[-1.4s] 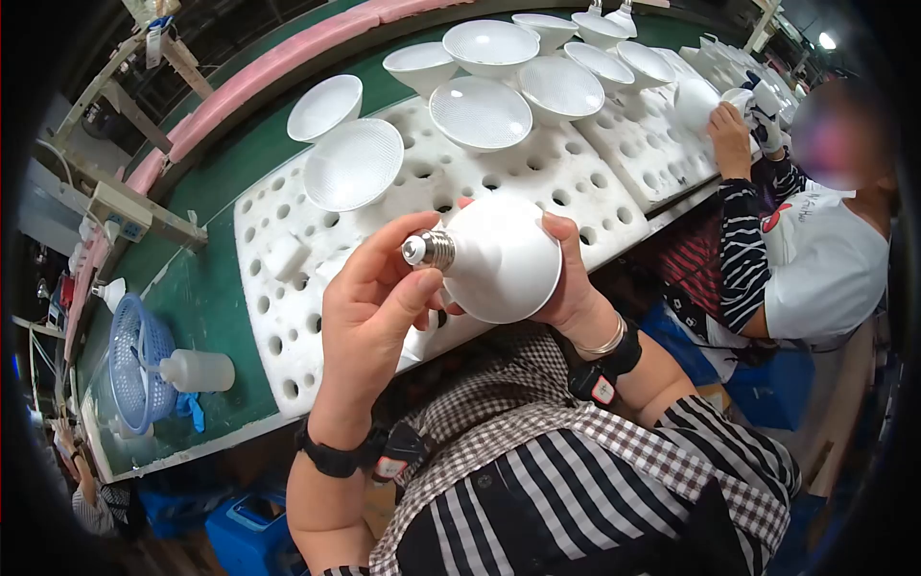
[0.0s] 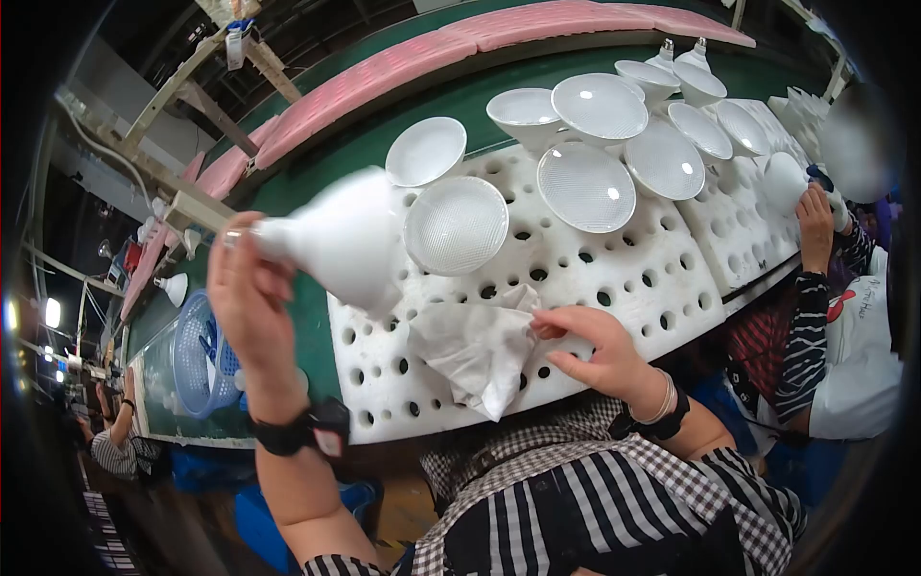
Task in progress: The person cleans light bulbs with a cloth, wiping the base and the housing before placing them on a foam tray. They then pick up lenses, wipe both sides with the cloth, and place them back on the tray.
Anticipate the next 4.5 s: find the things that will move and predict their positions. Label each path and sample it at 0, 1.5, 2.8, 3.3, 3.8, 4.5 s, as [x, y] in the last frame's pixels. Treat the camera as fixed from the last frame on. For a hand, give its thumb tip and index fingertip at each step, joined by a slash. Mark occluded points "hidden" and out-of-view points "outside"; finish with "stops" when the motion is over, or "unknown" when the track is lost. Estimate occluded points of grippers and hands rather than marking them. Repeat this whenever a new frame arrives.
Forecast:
white reflector light bulb: [334, 242] [218, 265] stops
white reflector light bulb: [426, 153] [447, 340] [507, 357] [536, 350] [541, 321] [555, 342]
small white sponge: hidden hidden [467, 365] [472, 379] [552, 381] [487, 333]
left hand: [242, 228]/[256, 211] [426, 416]/[414, 254] [471, 388]/[467, 360] [484, 391]/[467, 360] [542, 409]/[554, 388] [490, 365]/[494, 339]
right hand: [554, 356]/[539, 304] [544, 406]/[530, 302] [505, 355]/[509, 328] [508, 368]/[509, 326] [532, 352]/[530, 320] [531, 353]/[535, 312]

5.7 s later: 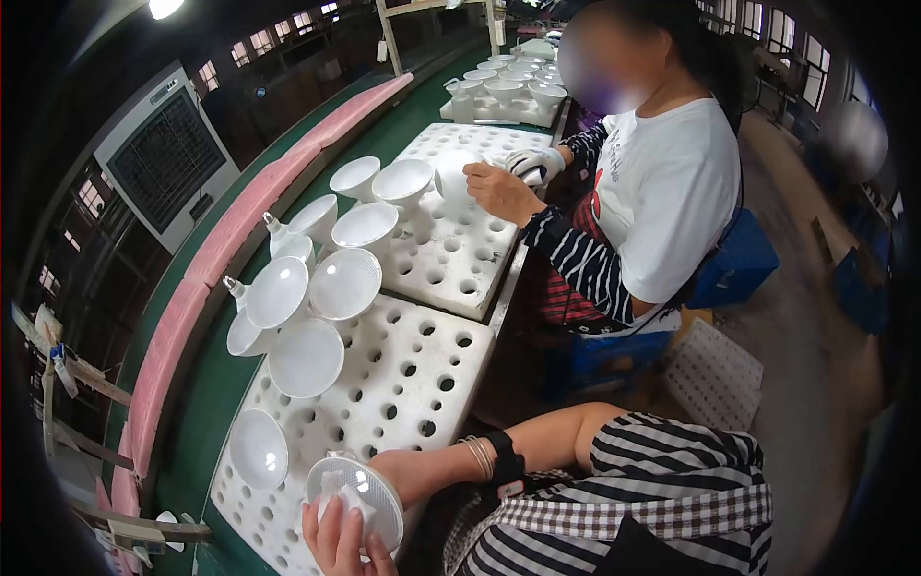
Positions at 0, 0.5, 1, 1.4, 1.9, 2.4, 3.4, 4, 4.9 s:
white reflector light bulb: [357, 504] [363, 506] [358, 504] [373, 480] [377, 504] [371, 525] [355, 508] [361, 506] [374, 492]
small white sponge: [347, 510] [346, 497] [309, 484] [335, 472] [325, 472] [354, 520] [338, 512] [368, 511] [283, 533]
left hand: [369, 532]/[353, 511] [366, 531]/[355, 511] [338, 513]/[324, 493] [341, 516]/[327, 495] [338, 519]/[316, 497] [365, 561]/[360, 542] [346, 546]/[335, 526] [367, 562]/[354, 548] [353, 535]/[331, 518]
right hand: [385, 524]/[363, 502] [406, 531]/[381, 520] [377, 516]/[361, 492] [366, 502]/[350, 485] [367, 510]/[353, 498] [411, 556]/[365, 539] [369, 521]/[343, 487] [373, 536]/[326, 492] [376, 516]/[344, 478]

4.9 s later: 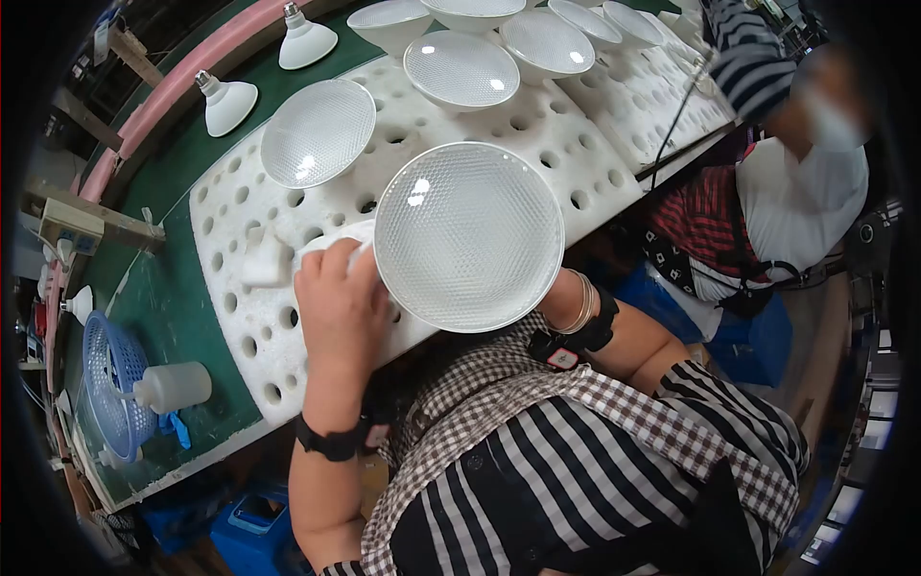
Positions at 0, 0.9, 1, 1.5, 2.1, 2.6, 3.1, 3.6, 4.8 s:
white reflector light bulb: [469, 236] [471, 237] [489, 225] [479, 218] [476, 226] [475, 234] [475, 231] [469, 180] [460, 176]
white cloth: [343, 245] [422, 131] [360, 134] [513, 171] [329, 202] [447, 142] [375, 246] [391, 245] [391, 245]
left hand: [378, 287]/[373, 245] [417, 182]/[400, 162] [354, 171]/[340, 164] [560, 223]/[561, 181] [307, 203]/[296, 186] [426, 181]/[441, 139] [377, 249]/[360, 215] [473, 207]/[403, 152] [307, 234]/[286, 175]
right hand: [444, 269]/[444, 197] [451, 267]/[436, 213] [447, 260]/[442, 187] [441, 249]/[432, 197] [469, 245]/[452, 181] [449, 252]/[443, 192] [449, 255]/[446, 196] [525, 219]/[515, 160] [527, 234]/[463, 103]

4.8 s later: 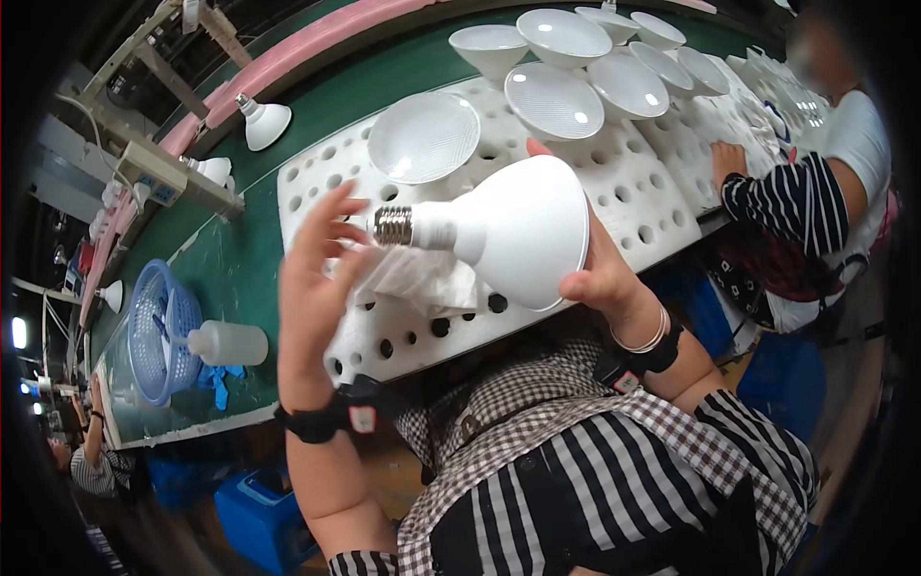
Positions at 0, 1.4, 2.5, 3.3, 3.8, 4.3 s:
white reflector light bulb: [511, 230] [493, 250] [501, 258] [523, 258] [542, 242] [539, 261]
small white sponge: hidden [375, 202] [389, 205] [396, 202] [454, 192] [417, 211]
left hand: [370, 254]/[357, 198] [381, 196]/[383, 182] [409, 197]/[411, 190] [423, 202]/[419, 179] [465, 235]/[470, 196] [454, 221]/[432, 184]
right hand: [557, 300]/[526, 151] [509, 319]/[544, 171] [530, 328]/[560, 175] [594, 194]/[512, 204] [565, 276]/[571, 170] [613, 189]/[506, 220]

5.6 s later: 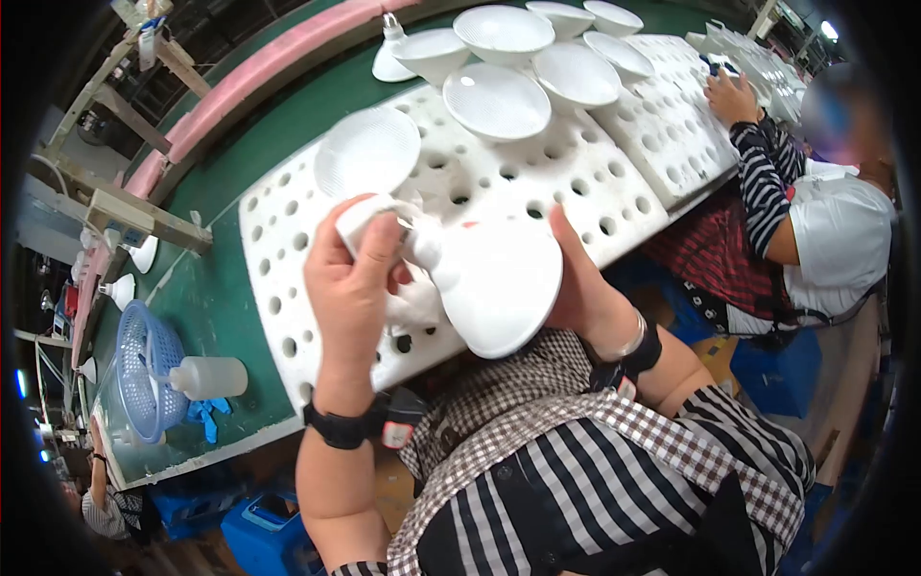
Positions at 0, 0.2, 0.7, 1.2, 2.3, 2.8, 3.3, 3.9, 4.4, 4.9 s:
white reflector light bulb: [489, 278] [501, 288] [521, 286] [520, 293] [236, 156] stops
white reflector light bulb: [367, 154] [367, 154] [367, 154] [367, 154] [367, 154] [361, 136] [463, 341] [467, 250] [472, 264] [480, 252]
small white sponge: [368, 222] [388, 222] [323, 241] [323, 260] [323, 260] hidden hidden [323, 275] [485, 234] [422, 213]
left hand: [385, 219]/[383, 197] [408, 234]/[386, 193] [338, 256]/[326, 221] [485, 307]/[479, 251] [310, 118]/[297, 83] [380, 167]/[372, 89] [500, 434]/[483, 293] [328, 276]/[318, 252] [474, 288]/[492, 241] [420, 249]/[424, 215]
right hand: [557, 200]/[467, 226] [555, 228]/[482, 218] [566, 215]/[461, 222] [551, 200]/[447, 220] [537, 221]/[515, 186] [539, 221]/[519, 195] [476, 370]/[450, 327] [459, 280]/[452, 237] [459, 274]/[448, 240] [469, 262]/[460, 232]

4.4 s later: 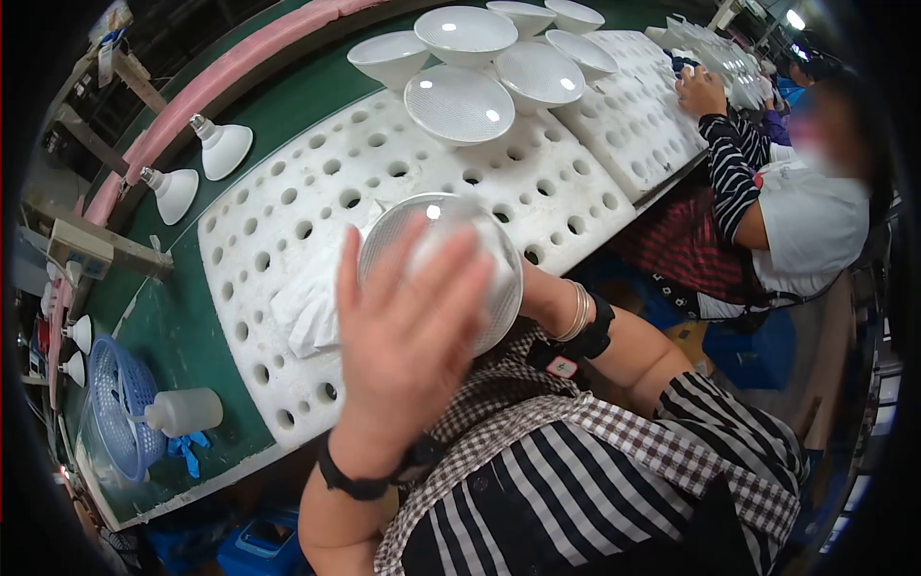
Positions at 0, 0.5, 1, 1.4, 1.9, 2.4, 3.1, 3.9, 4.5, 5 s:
white reflector light bulb: [443, 274] [451, 261] [439, 285] [461, 233] [470, 255] [475, 245] [461, 241] [503, 234] [464, 222] [449, 272]
small white sponge: [460, 245] [392, 226] [407, 212] [498, 270] [496, 248] [402, 222] [449, 256] [312, 271] [332, 257] [340, 269]
left hand: [454, 302]/[470, 252] [393, 265]/[396, 228] [406, 240]/[411, 203] [478, 325]/[512, 297] [476, 303]/[504, 257] [397, 246]/[400, 204] [458, 295]/[477, 259] [311, 291]/[307, 250] [332, 283]/[334, 239] [348, 295]/[344, 252]
right hand: [432, 285]/[418, 252] [442, 273]/[430, 242] [435, 287]/[428, 264] [433, 263]/[415, 223] [449, 271]/[423, 221] [454, 262]/[434, 205] [458, 251]/[453, 222] [459, 252]/[454, 193] [475, 254]/[468, 204] [425, 276]/[424, 237]

